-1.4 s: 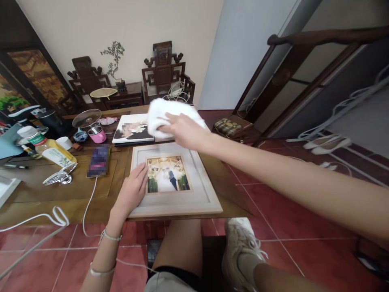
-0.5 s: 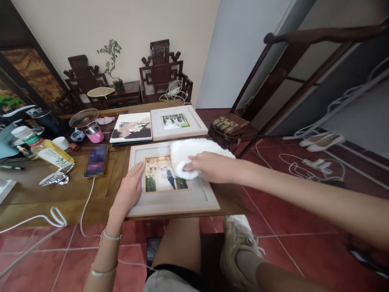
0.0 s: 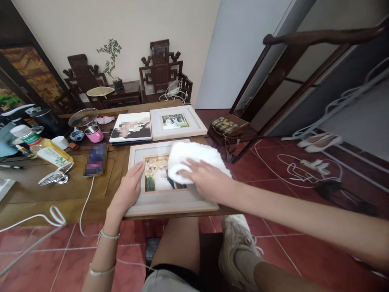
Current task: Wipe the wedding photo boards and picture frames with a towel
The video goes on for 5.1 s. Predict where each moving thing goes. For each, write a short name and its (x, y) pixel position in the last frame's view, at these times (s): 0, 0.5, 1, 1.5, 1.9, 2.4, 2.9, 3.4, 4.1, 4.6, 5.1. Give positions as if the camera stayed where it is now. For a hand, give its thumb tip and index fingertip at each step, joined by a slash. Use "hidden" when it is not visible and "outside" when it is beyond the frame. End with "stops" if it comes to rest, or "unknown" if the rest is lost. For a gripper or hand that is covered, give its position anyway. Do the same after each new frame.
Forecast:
white folded towel: (194, 161) (200, 185) (185, 150) (192, 199) (181, 150) (178, 199) (168, 147) (169, 194) (161, 177) (184, 147) (155, 147)
left hand: (140, 176)/(147, 164) (140, 176)/(147, 164) (141, 176)/(148, 165) (139, 177)/(147, 164) (139, 178)/(147, 164) (139, 177)/(146, 164) (139, 178)/(147, 165) (140, 176)/(146, 165) (137, 171)/(140, 157) (144, 176)/(147, 165) (144, 175)/(148, 166)
right hand: (202, 181)/(178, 173) (199, 221)/(176, 206) (189, 166)/(167, 160) (193, 241)/(160, 217) (185, 167)/(163, 159) (191, 242)/(152, 224) (171, 165)/(153, 160) (174, 221)/(152, 220) (155, 203)/(147, 204) (183, 146)/(174, 150) (154, 160)/(147, 159)

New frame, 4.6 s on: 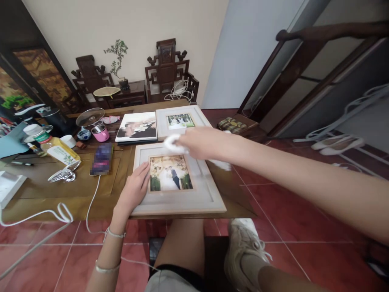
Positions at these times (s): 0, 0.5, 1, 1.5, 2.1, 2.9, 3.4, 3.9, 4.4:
white folded towel: (191, 148) (161, 147) (202, 157) (200, 156) (209, 182) (202, 166) (194, 156) (198, 186) (190, 147)
left hand: (149, 176)/(153, 165) (150, 175)/(153, 166) (143, 177)/(152, 164) (143, 177)/(152, 165) (141, 177)/(152, 164) (147, 173)/(151, 162) stops
right hand: (190, 147)/(181, 150) (160, 160)/(152, 159) (202, 172)/(188, 171) (200, 171)/(181, 165) (219, 204)/(191, 199) (207, 185)/(187, 184) (197, 172)/(174, 164) (202, 207)/(180, 209) (196, 164)/(175, 157)

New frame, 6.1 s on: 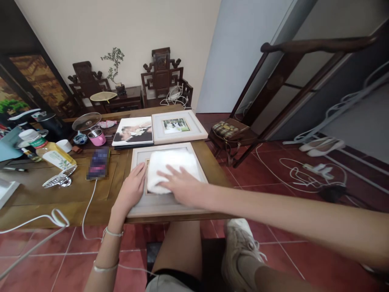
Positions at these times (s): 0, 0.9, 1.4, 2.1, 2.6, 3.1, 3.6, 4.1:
white folded towel: (173, 171) (172, 188) (161, 157) (190, 147) (162, 150) (200, 160) (197, 169) (194, 167)
right hand: (178, 191)/(156, 185) (180, 212)/(154, 207) (161, 173)/(147, 172) (188, 147)/(178, 149) (162, 164)/(153, 163) (205, 173)/(191, 178) (200, 181)/(181, 179) (194, 185)/(180, 184)

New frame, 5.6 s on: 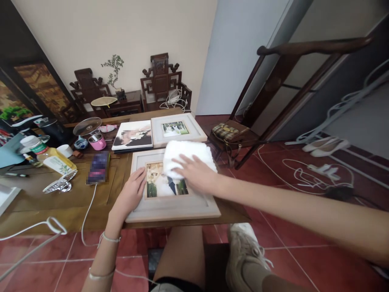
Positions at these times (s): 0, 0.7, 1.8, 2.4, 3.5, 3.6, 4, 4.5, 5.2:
white folded towel: (188, 160) (192, 202) (188, 174) (178, 153) (183, 149) (184, 158) (185, 211) (179, 152) (176, 168)
right hand: (193, 177)/(172, 170) (191, 230)/(169, 221) (201, 188)/(170, 186) (182, 164)/(167, 165) (188, 160)/(168, 158) (189, 172)/(168, 169) (192, 242)/(166, 236) (187, 165)/(168, 164) (184, 186)/(162, 183)

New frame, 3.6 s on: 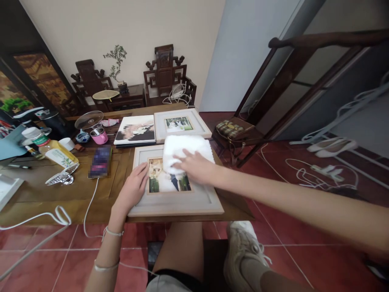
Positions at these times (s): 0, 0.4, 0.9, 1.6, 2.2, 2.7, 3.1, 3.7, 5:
white folded towel: (187, 154) (188, 207) (182, 148) (179, 164) (179, 192) (177, 164) (179, 164) (176, 162) (179, 148)
right hand: (192, 168)/(171, 165) (196, 237)/(169, 231) (191, 160)/(170, 160) (187, 182)/(164, 178) (184, 214)/(168, 218) (184, 179)/(162, 175) (181, 183)/(163, 180) (181, 181)/(160, 174) (175, 163)/(165, 161)

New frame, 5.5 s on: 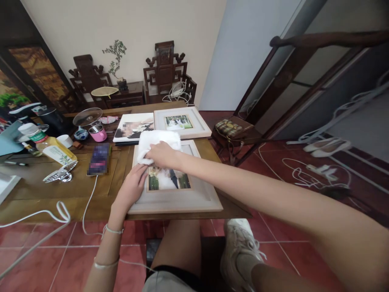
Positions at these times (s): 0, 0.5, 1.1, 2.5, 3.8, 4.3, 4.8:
white folded towel: (158, 146) (197, 143) (203, 170) (187, 148) (181, 190) (179, 150) (178, 187)
right hand: (155, 160)/(150, 161) (199, 154)/(184, 156) (209, 186)/(186, 183) (191, 164)/(171, 159) (188, 214)/(160, 212) (183, 167)/(164, 162) (185, 207)/(161, 212)

